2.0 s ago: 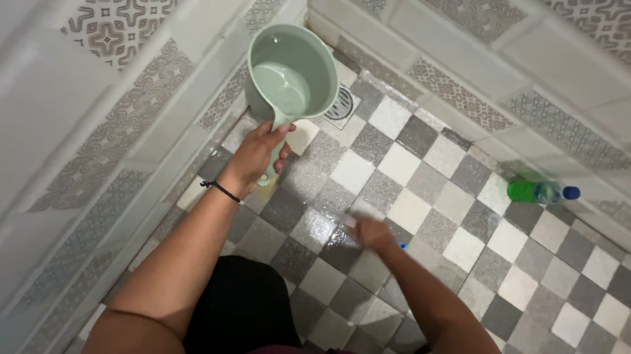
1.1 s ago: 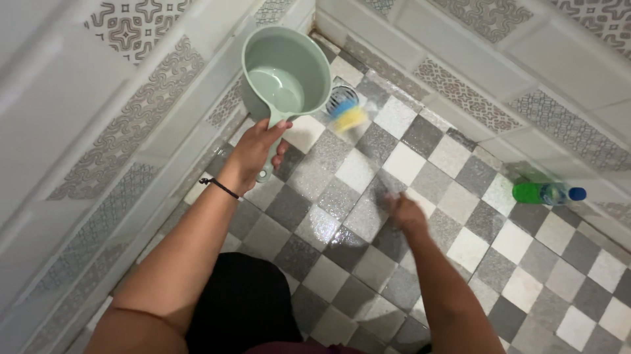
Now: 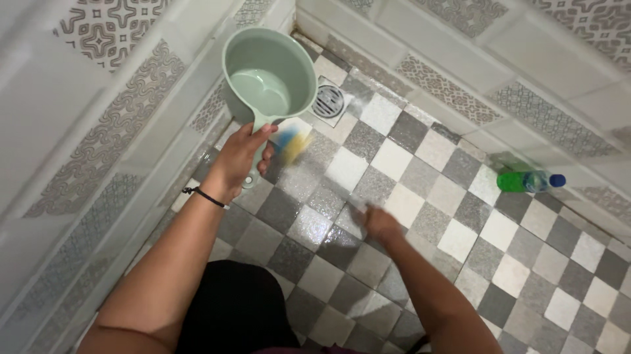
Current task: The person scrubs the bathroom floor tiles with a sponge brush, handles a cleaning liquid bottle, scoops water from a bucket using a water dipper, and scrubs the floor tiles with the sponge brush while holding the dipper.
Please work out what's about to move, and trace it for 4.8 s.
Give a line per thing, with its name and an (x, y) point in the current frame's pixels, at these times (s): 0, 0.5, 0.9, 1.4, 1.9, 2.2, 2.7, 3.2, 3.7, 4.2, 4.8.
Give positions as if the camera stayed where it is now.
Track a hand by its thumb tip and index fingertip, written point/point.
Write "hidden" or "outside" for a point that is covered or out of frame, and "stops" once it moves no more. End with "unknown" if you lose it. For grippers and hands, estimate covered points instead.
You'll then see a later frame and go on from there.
pale green water dipper: (267, 84) (269, 86) (278, 86) (280, 92) (286, 100) (283, 108) (300, 106) (291, 109) (296, 114) (285, 103) (278, 97)
long-handled blue and yellow sponge brush: (333, 185) (400, 189) (404, 183) (401, 215) (380, 193) (346, 179) (347, 202) (417, 240) (430, 241) (402, 204) (317, 202)
left hand: (269, 126)/(277, 132) (271, 129)/(278, 135) (275, 129)/(283, 135) (279, 135)/(286, 141) (282, 143)/(286, 150) (281, 147)/(285, 153) (296, 144)/(298, 150) (290, 145)/(291, 152) (291, 151)/(293, 157) (282, 148)/(280, 149) (271, 148)/(269, 137)
right hand: (360, 210)/(366, 208) (379, 211)/(375, 204) (387, 200)/(381, 207) (396, 238)/(399, 243) (386, 221)/(384, 225) (360, 204)/(361, 210) (354, 227)/(357, 230) (400, 256)/(388, 264) (407, 248)/(393, 254) (382, 228)/(380, 233) (337, 224)/(346, 217)

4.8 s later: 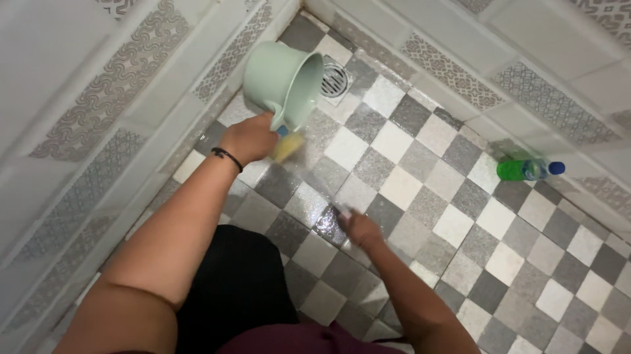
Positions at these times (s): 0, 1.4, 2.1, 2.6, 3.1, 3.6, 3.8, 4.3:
pale green water dipper: (282, 85) (269, 77) (273, 76) (276, 80) (277, 83) (273, 83) (277, 81) (280, 82)
long-handled blue and yellow sponge brush: (320, 192) (336, 156) (335, 229) (340, 208) (372, 162) (355, 148) (389, 159) (394, 175)
left hand: (275, 136)/(272, 126) (270, 123)/(268, 123) (272, 122)/(268, 125) (274, 126)/(271, 128) (274, 130)/(271, 130) (273, 129)/(270, 130) (274, 129)/(271, 130) (278, 126)/(276, 127)
right hand: (341, 213)/(350, 207) (339, 186)/(348, 186) (364, 237)/(370, 228) (371, 225)/(376, 216) (367, 187)/(367, 191) (360, 177)/(363, 174) (381, 180)/(376, 185) (376, 197)/(374, 200)

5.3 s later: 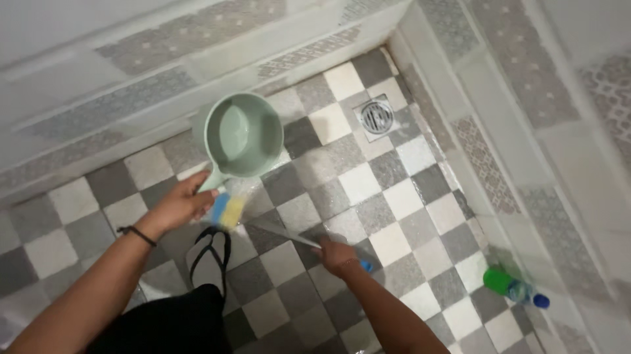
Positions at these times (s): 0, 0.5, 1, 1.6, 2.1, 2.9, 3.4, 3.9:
pale green water dipper: (238, 139) (208, 150) (198, 162) (206, 161) (210, 162) (219, 162) (210, 168) (206, 173)
long-handled blue and yellow sponge brush: (286, 233) (294, 214) (296, 186) (290, 195) (324, 170) (394, 191) (371, 182) (368, 167)
left hand: (216, 194)/(220, 176) (204, 213)/(206, 198) (200, 222)/(204, 215) (204, 222)/(209, 211) (202, 222)/(209, 211) (209, 219)/(215, 208) (203, 224)/(210, 215) (201, 229)/(206, 222)
right hand: (320, 242)/(331, 236) (326, 223)/(332, 214) (320, 209)/(313, 197) (321, 205)/(330, 202) (343, 184)/(354, 185) (379, 204)/(378, 208) (385, 209)/(394, 213) (380, 193)/(393, 192)

